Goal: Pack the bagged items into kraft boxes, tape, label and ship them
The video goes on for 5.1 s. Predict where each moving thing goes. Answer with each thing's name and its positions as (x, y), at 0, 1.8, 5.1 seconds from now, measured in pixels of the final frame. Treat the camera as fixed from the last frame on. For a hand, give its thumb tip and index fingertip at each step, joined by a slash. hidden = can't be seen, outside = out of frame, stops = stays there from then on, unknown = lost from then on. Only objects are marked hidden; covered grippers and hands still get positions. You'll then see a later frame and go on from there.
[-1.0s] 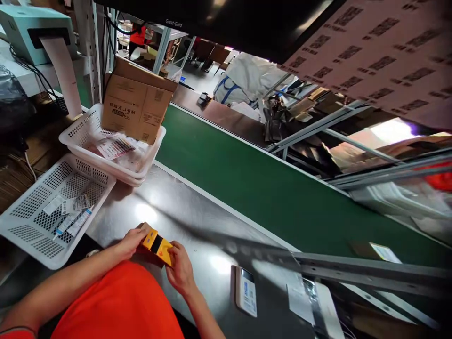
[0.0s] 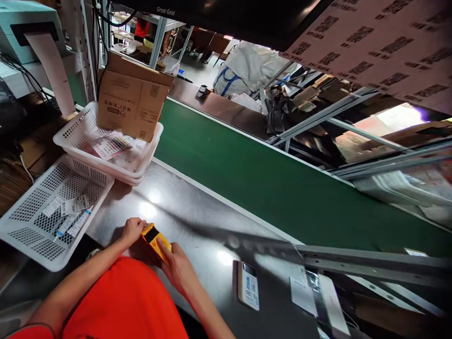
yellow tape dispenser: (157, 242) (166, 254) (224, 277)
small kraft box: (143, 250) hidden (160, 253)
bagged blue and white tubes: (72, 224) (72, 224) (166, 252)
right hand: (166, 261)/(157, 238) (176, 271)/(167, 250) (172, 242)/(167, 239)

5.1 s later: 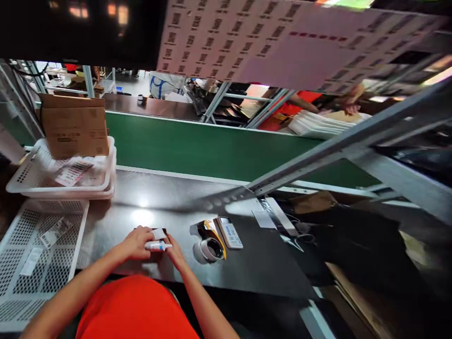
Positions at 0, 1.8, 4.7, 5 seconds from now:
small kraft box: (155, 250) (147, 240) (141, 252) (141, 251)
bagged blue and white tubes: (157, 245) (149, 229) hidden (140, 254)
left hand: (144, 252)/(152, 246) (134, 232)/(142, 227) unknown
right hand: (162, 234)/(158, 235) (147, 244)/(146, 240) (145, 254)/(149, 255) (152, 252)/(148, 255)

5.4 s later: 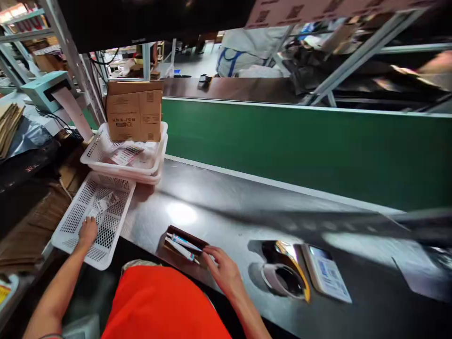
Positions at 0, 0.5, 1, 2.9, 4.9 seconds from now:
yellow tape dispenser: (285, 271) (285, 271) (285, 271) hidden (182, 249)
small white paper slip: (91, 217) (142, 215) (189, 247) hidden hidden
left hand: (92, 225)/(92, 221) (138, 219)/(141, 217) (173, 237)/(166, 236) (175, 255)/(181, 239) unknown
right hand: (203, 252)/(198, 250) (205, 255)/(207, 247) (201, 262)/(202, 252) unknown

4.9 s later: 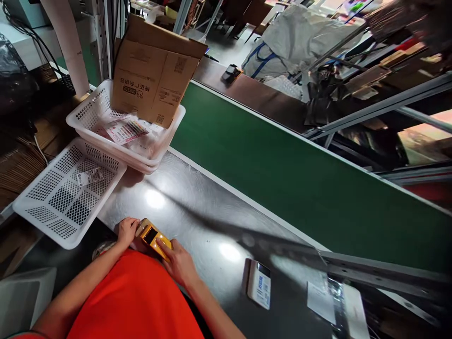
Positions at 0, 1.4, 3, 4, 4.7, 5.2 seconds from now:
yellow tape dispenser: (155, 241) (191, 277) (252, 301) stops
small kraft box: hidden (160, 244) (178, 245) (192, 242) stops
printed shipping label: (90, 176) (90, 176) (90, 176) (142, 193) (172, 257) (174, 254)
right hand: (165, 257)/(156, 238) (198, 295)/(186, 270) (186, 238)/(168, 230) (158, 218)/(153, 205) (176, 232)/(168, 229) (176, 236)/(169, 232)

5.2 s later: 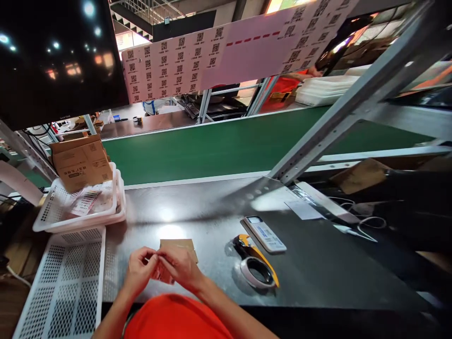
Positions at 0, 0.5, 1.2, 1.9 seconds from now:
printed shipping label: (162, 270) (165, 278) (168, 283) (180, 259)
left hand: (158, 254)/(160, 258) (162, 256)/(162, 264) (156, 267)/(153, 275) (161, 278)/(164, 276)
right hand: (158, 255)/(155, 258) (164, 260)/(160, 264) (185, 287)/(183, 293) (183, 245)/(182, 238)

